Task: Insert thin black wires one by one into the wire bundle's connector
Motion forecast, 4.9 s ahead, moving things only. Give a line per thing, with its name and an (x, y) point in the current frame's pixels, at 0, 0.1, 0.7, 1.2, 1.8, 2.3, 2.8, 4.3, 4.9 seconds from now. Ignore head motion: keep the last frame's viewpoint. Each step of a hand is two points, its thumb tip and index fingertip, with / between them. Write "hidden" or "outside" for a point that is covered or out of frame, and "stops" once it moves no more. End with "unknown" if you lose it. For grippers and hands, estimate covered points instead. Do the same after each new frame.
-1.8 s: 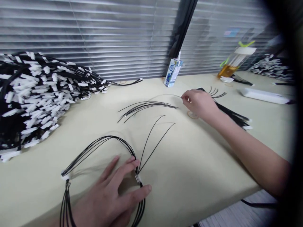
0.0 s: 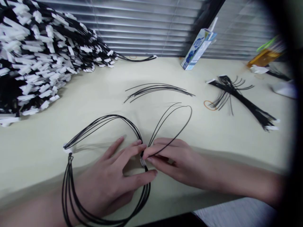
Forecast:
thin black wire: (181, 131) (179, 129) (174, 145) (168, 134) (168, 134) (168, 134) (168, 134) hidden hidden
thin black wire: hidden hidden hidden hidden hidden (165, 82) (197, 149) (179, 148) (170, 134)
right hand: (150, 161)/(144, 160) (150, 161)/(144, 159) (149, 165)/(143, 162) (199, 83)/(188, 86) (190, 93)/(195, 94) (204, 85)/(201, 86) (157, 164)/(153, 162) (149, 164)/(144, 164) (190, 89)/(179, 92)

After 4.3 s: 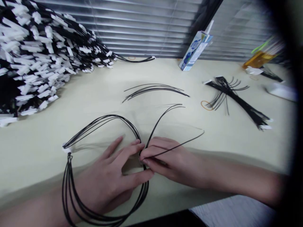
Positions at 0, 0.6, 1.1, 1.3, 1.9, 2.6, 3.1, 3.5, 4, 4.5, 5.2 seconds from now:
thin black wire: (176, 147) (168, 133) (168, 133) (168, 133) (168, 133) hidden hidden hidden hidden hidden hidden
thin black wire: hidden hidden hidden (154, 85) (191, 88) (174, 131) (177, 143) (185, 152) (168, 123) (168, 123) hidden
left hand: (132, 178)/(152, 174) (131, 177)/(153, 173) (132, 174)/(154, 171) (129, 171)/(154, 170) (128, 174)/(154, 171) (129, 176)/(153, 172) (130, 177)/(152, 171) (129, 178)/(150, 174) (132, 176)/(152, 173) stops
right hand: (147, 163)/(143, 163) (187, 90)/(176, 93) (182, 89)/(186, 88) (183, 86)/(187, 86) (183, 100)/(174, 104) (148, 161)/(144, 162) (148, 163)/(145, 162) (148, 168)/(143, 165) (194, 85)/(184, 88) (189, 92)/(191, 94) (172, 134)/(163, 133)

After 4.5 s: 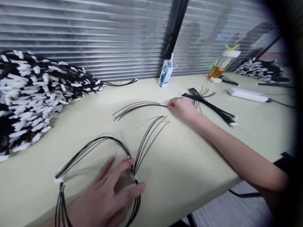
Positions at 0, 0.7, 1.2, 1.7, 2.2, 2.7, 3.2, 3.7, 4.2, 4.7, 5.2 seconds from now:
thin black wire: hidden (157, 134) (177, 162) (181, 172) (171, 166) (166, 160) (148, 146) (148, 146) hidden hidden hidden
thin black wire: hidden hidden hidden hidden hidden hidden hidden hidden (150, 99) (168, 111) (195, 159)
right hand: (168, 106)/(171, 107) (147, 147)/(144, 147) (141, 172)/(141, 174) (140, 176)/(138, 178) (140, 180)/(137, 181) (136, 179)/(137, 182) (167, 103)/(167, 103) (167, 107)/(169, 106) (170, 104)/(172, 103) (158, 127)/(152, 128) (141, 171)/(136, 173)

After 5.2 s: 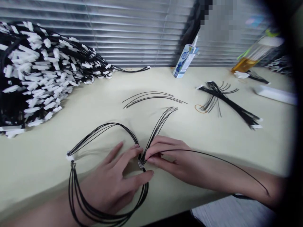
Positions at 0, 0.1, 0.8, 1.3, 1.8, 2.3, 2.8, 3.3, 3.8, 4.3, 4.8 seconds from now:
thin black wire: (213, 156) (212, 158) (210, 168) (204, 148) (167, 140) (167, 140) (167, 140) (167, 140) (167, 140) (167, 140) hidden
thin black wire: hidden hidden hidden hidden hidden (160, 92) (186, 116) (170, 141) (179, 139) (178, 149) (164, 137)
right hand: (152, 160)/(146, 161) (152, 161)/(146, 162) (151, 167)/(147, 169) (150, 150)/(148, 151) (187, 99)/(188, 98) (187, 95)/(186, 93) (181, 123)/(172, 123) (148, 161)/(146, 164) (150, 166)/(145, 166) (149, 169)/(147, 172) (188, 91)/(185, 93)

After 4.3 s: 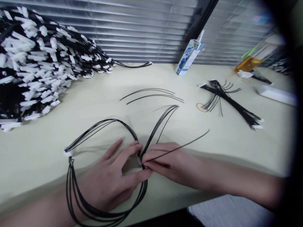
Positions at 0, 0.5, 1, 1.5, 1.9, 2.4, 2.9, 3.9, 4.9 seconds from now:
thin black wire: (179, 148) (165, 136) (165, 136) hidden hidden hidden hidden hidden hidden
thin black wire: hidden hidden (156, 96) (181, 77) (182, 145) (160, 134) (181, 154) (182, 157) (180, 159)
left hand: (130, 176)/(151, 173) (128, 175)/(151, 172) (131, 176)/(152, 171) (134, 176)/(152, 171) (133, 177)/(151, 172) (133, 178)/(152, 172) (132, 176)/(152, 173) (133, 176)/(153, 172) (131, 171)/(142, 172)
right hand: (148, 167)/(147, 170) (191, 89)/(188, 91) (181, 98)/(184, 99) (180, 98)/(171, 101) (139, 157)/(138, 158) (139, 155)/(139, 155) (140, 155)/(144, 155) (139, 157)/(145, 157) (136, 158)/(143, 163)

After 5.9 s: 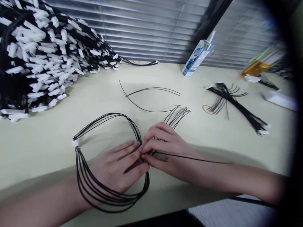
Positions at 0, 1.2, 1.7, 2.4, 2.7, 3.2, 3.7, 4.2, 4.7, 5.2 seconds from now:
thin black wire: (189, 158) hidden (207, 124) (207, 124) (207, 124) hidden hidden hidden hidden hidden
thin black wire: (140, 108) (140, 108) (140, 108) (139, 102) (157, 69) (190, 150) (167, 137) (171, 181) (187, 178) (171, 187)
left hand: (139, 164)/(147, 164) (138, 167)/(144, 164) (132, 172)/(147, 172) (123, 170)/(144, 174) (133, 183)/(147, 173) (133, 189)/(148, 173) (133, 188)/(147, 173) stops
right hand: (146, 153)/(146, 155) (191, 93)/(186, 96) (253, 2)/(231, 4) (165, 110)/(169, 113) (170, 91)/(160, 92) (146, 159)/(142, 160) (145, 158)/(143, 158) (144, 158)/(144, 156) (148, 157)/(144, 161) (153, 161)/(145, 158)

